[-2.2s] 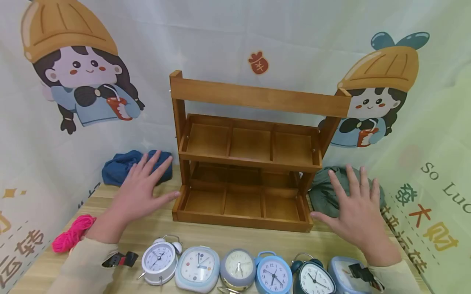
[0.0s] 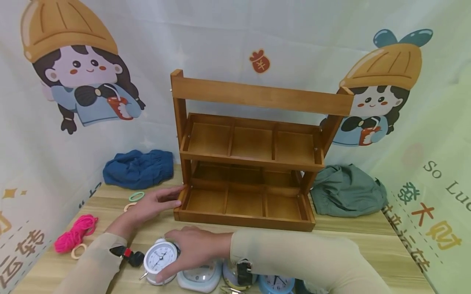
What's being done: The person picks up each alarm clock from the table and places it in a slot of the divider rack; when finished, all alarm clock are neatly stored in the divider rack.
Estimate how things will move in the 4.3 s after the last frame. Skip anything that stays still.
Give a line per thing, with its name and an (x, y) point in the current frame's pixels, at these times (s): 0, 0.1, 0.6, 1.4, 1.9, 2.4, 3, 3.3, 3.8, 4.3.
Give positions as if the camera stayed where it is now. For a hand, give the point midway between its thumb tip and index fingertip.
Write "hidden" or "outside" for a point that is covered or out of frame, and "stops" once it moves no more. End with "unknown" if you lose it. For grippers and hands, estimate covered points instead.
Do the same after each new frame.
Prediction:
white twin-bell alarm clock: (160, 261) (160, 260) (159, 259) (168, 245) (195, 219) (205, 194) stops
right hand: (161, 246) (161, 247) (160, 249) (168, 239) (192, 215) (201, 193) (201, 195) (201, 194) (199, 196) (200, 245)

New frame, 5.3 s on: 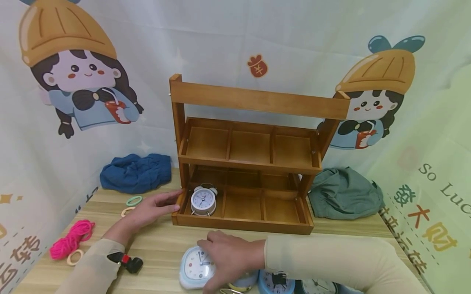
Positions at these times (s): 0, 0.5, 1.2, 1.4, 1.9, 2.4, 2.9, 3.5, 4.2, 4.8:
pale blue rounded-square clock with colorful dial: (198, 267) (214, 225) (240, 198) (242, 201) (242, 203) stops
round grey clock with gold stand: (244, 281) (244, 281) (244, 281) (244, 281) (244, 281) (244, 281) (244, 281) (244, 281) (240, 270) (251, 213)
right hand: (198, 257) (213, 217) (236, 193) (238, 196) (237, 198) (238, 199) (236, 199) (231, 246) (231, 261) (241, 208)

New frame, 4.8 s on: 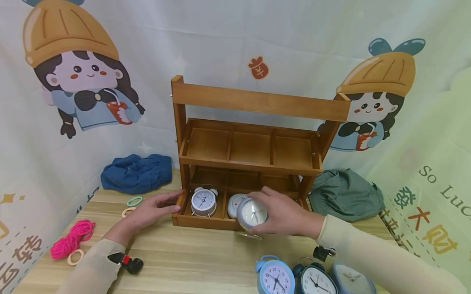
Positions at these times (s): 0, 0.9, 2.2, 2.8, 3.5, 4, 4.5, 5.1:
round grey clock with gold stand: (252, 214) (278, 199) (277, 206) stops
blue twin-bell alarm clock: (276, 278) (276, 278) (276, 278) (276, 278) (276, 279) (265, 251) (241, 185) (214, 139)
right hand: (242, 209) (268, 194) (268, 195) (258, 239) (259, 271) (252, 244) (231, 184) (208, 137)

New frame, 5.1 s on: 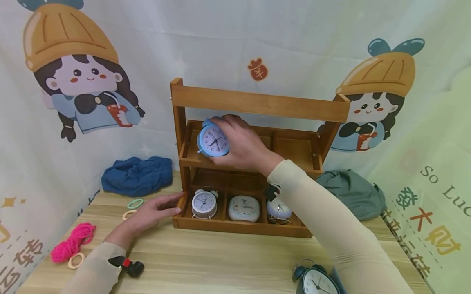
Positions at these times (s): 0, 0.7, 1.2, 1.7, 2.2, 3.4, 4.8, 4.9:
dark teal triangular alarm clock: (318, 285) (318, 285) (318, 285) (318, 285) (318, 285) (318, 284) (276, 164) (273, 158)
right hand: (207, 139) (199, 141) (198, 141) (211, 143) (256, 184) (298, 271) (263, 162) (260, 157)

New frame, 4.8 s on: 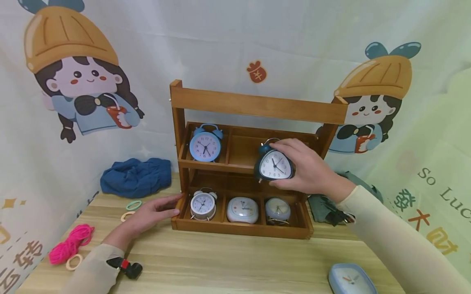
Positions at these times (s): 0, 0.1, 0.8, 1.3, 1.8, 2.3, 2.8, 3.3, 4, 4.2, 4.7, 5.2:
dark teal triangular alarm clock: (274, 165) (271, 159) (252, 146) (250, 149) stops
periwinkle square clock with orange hands: (352, 281) (352, 281) (352, 281) (352, 281) (352, 281) (352, 281) (352, 281) (352, 281) (350, 280) (347, 280) (331, 237) (312, 178)
right hand: (262, 164) (259, 158) (242, 146) (239, 149) (254, 155) (295, 190) (313, 224) (323, 255) (330, 269) (327, 268) (312, 231) (296, 175)

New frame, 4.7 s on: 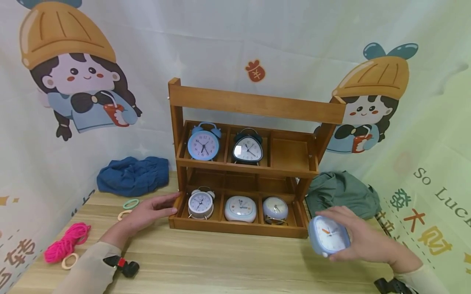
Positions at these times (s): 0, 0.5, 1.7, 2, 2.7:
periwinkle square clock with orange hands: (329, 235) (311, 178) (287, 149) stops
right hand: (310, 230) (294, 175) (274, 150) stops

